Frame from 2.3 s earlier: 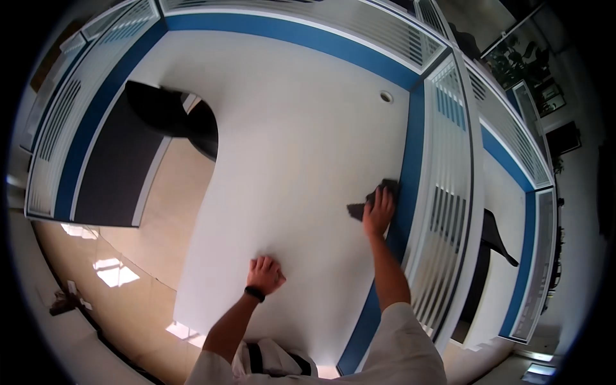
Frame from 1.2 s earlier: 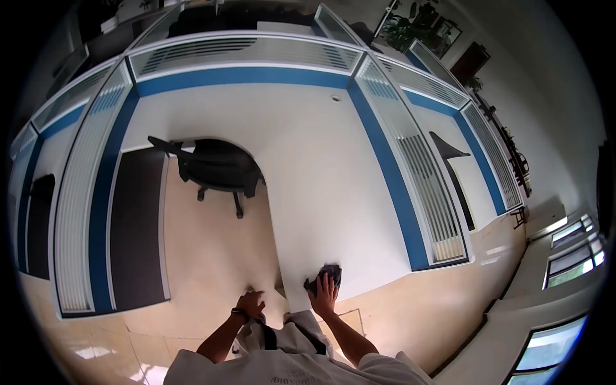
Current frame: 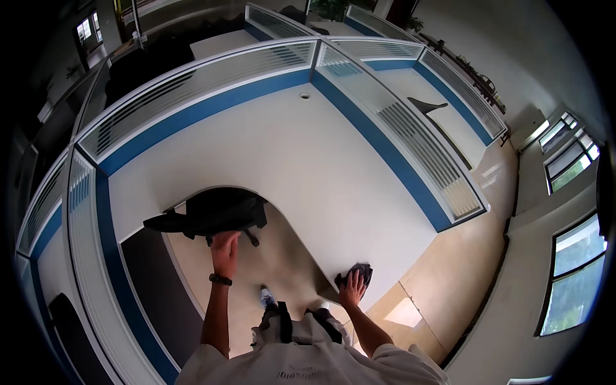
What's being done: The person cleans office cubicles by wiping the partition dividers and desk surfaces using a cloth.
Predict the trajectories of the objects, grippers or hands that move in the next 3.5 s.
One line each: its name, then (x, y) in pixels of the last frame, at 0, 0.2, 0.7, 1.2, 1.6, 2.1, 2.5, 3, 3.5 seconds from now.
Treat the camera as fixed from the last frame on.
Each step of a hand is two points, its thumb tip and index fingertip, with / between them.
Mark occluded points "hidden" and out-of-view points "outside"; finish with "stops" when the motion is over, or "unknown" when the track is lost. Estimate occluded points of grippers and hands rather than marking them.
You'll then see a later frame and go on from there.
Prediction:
dark gray cleaning cloth: (355, 277) (339, 274) (332, 240) (346, 170) (356, 143) (331, 165) (304, 197) (302, 207) (301, 178)
left hand: (237, 240)/(237, 236) (224, 224)/(220, 213) (228, 228)/(226, 214) (231, 237)/(230, 220) (232, 229)/(231, 216) (225, 246)/(223, 230) (228, 242)/(225, 226) (235, 236)/(231, 220) (243, 238)/(241, 219)
right hand: (339, 285)/(350, 272) (324, 282)/(335, 269) (317, 245)/(328, 231) (334, 171)/(345, 161) (350, 140)/(359, 134) (322, 168)/(330, 158) (291, 211)/(302, 195) (285, 219)/(299, 204) (284, 184)/(299, 171)

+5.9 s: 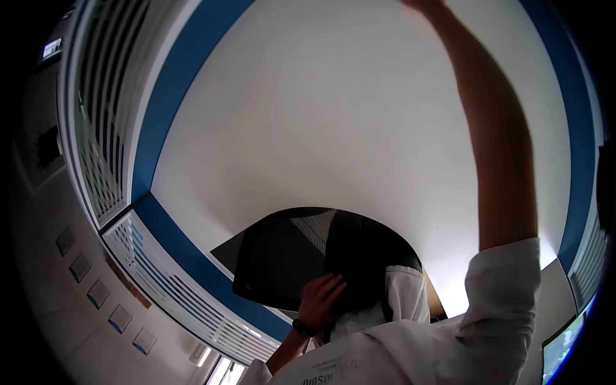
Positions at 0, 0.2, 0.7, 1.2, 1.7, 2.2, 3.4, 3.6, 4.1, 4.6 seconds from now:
dark gray cleaning cloth: hidden (440, 51) (438, 261) (462, 244) (343, 184) (254, 222) (376, 188) (265, 215) (227, 247) (256, 187)
black mesh-back office chair: (313, 260) (313, 256) (318, 246) (319, 243) (308, 244) (302, 247) (315, 242) (309, 245) stops
left hand: (343, 305)/(344, 285) (345, 312)/(349, 305) (261, 290)/(262, 290) (262, 287)/(261, 290) (258, 290)/(258, 292) (253, 290)/(256, 291) (259, 288)/(259, 288) (258, 287)/(257, 289) (249, 273)/(244, 269) (289, 189)/(269, 179)
right hand: outside (407, 51)/(418, 22) (423, 230)/(450, 213) (458, 215)/(476, 199) (331, 145)/(362, 119) (294, 198)/(279, 174) (384, 142)/(411, 130) (284, 175)/(307, 147) (348, 173)/(362, 163) (358, 184)/(373, 157)

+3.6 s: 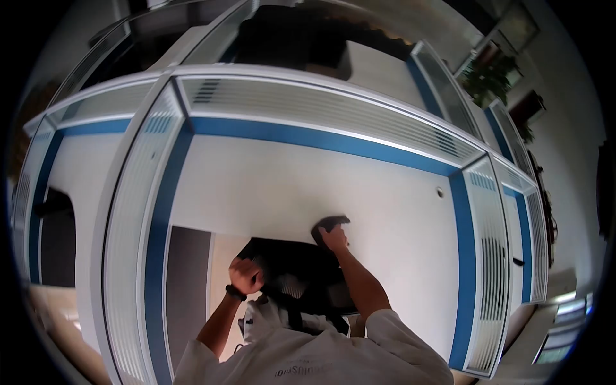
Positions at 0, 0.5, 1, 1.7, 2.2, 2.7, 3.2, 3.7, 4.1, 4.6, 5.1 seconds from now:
dark gray cleaning cloth: (328, 229) (300, 223) (304, 220) (223, 209) (188, 208) (182, 206) (185, 208) (185, 202) (190, 175) (205, 145) (214, 179)
left hand: (260, 274)/(255, 276) (278, 254)/(276, 249) (312, 239)/(304, 225) (235, 218)/(226, 219) (198, 213)/(191, 218) (190, 206)/(184, 210) (196, 217)/(186, 215) (194, 213)/(186, 212) (199, 184)/(193, 184) (211, 149)/(206, 145) (221, 206)/(215, 201)
right hand: (320, 229)/(336, 227) (348, 251)/(353, 253) (341, 264)/(353, 257) (341, 267)/(355, 258) (341, 268)/(359, 257) (342, 268)/(359, 260) (343, 268)/(359, 259) (346, 269)/(362, 260) (347, 273)/(364, 266) (317, 259)/(331, 258) (313, 257)/(330, 252)

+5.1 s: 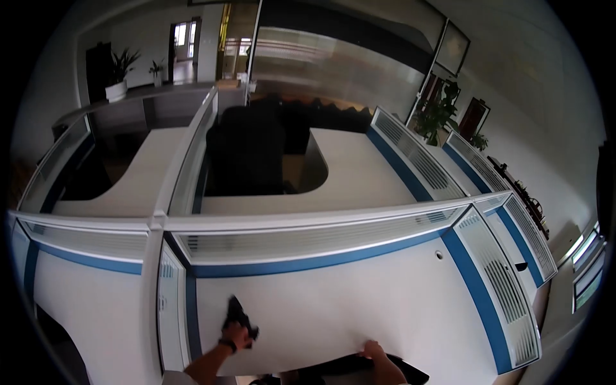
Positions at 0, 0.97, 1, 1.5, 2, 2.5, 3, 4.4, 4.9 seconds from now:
dark gray cleaning cloth: (239, 321) (247, 289) (247, 290) (279, 332) (283, 336) (282, 292) (288, 280) (281, 283) (336, 308)
left hand: (253, 342)/(244, 339) (256, 299)/(246, 297) (256, 299)/(245, 297) (281, 354)/(274, 348) (287, 349)/(279, 346) (289, 304)/(280, 302) (291, 283)/(284, 284) (288, 287)/(281, 288) (338, 325)/(332, 324)

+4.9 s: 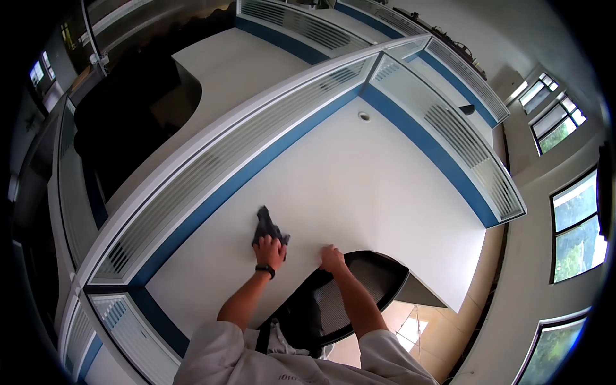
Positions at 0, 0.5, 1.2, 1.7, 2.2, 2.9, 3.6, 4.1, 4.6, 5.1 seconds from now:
dark gray cleaning cloth: (269, 233) (273, 256) (232, 284) (232, 284) (290, 213) (399, 157) (264, 183) (278, 166) (345, 119) (360, 109)
left hand: (284, 247)/(277, 249) (249, 290)/(242, 283) (240, 301)/(228, 291) (238, 302)/(229, 292) (292, 273)/(290, 264) (344, 229)/(344, 225) (349, 230)/(347, 225) (344, 233)/(343, 229) stops
right hand: (321, 269)/(326, 253) (321, 265)/(325, 251) (247, 300)/(237, 284) (244, 297)/(231, 282) (289, 231)/(284, 213) (394, 159)/(399, 150) (254, 195)/(254, 180) (271, 179)/(265, 170) (335, 115)/(339, 111) (358, 108)/(362, 107)

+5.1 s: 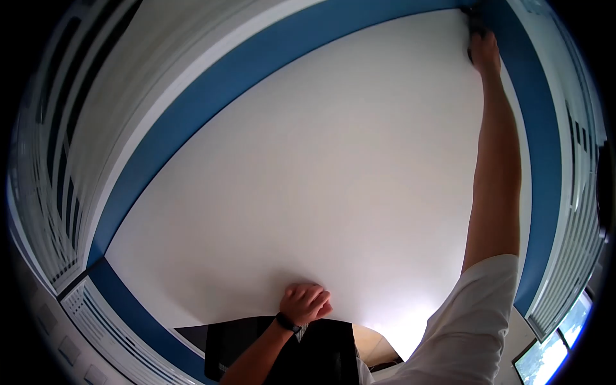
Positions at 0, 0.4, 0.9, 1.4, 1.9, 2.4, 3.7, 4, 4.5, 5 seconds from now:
dark gray cleaning cloth: (477, 35) (507, 141) (434, 295) (439, 299) (439, 296) (440, 289) (327, 267) (234, 302) outside outside
black mesh-back office chair: (294, 354) (294, 354) (294, 354) (294, 354) (294, 354) (285, 344) (277, 329) stops
left hand: (322, 299)/(324, 296) (327, 302)/(323, 300) outside unknown
right hand: (476, 32)/(483, 32) (499, 155)/(512, 144) (422, 303)/(443, 296) (428, 305)/(446, 299) (429, 301)/(446, 295) (429, 295)/(446, 289) (323, 283)/(321, 258) (257, 310)/(234, 300) outside outside

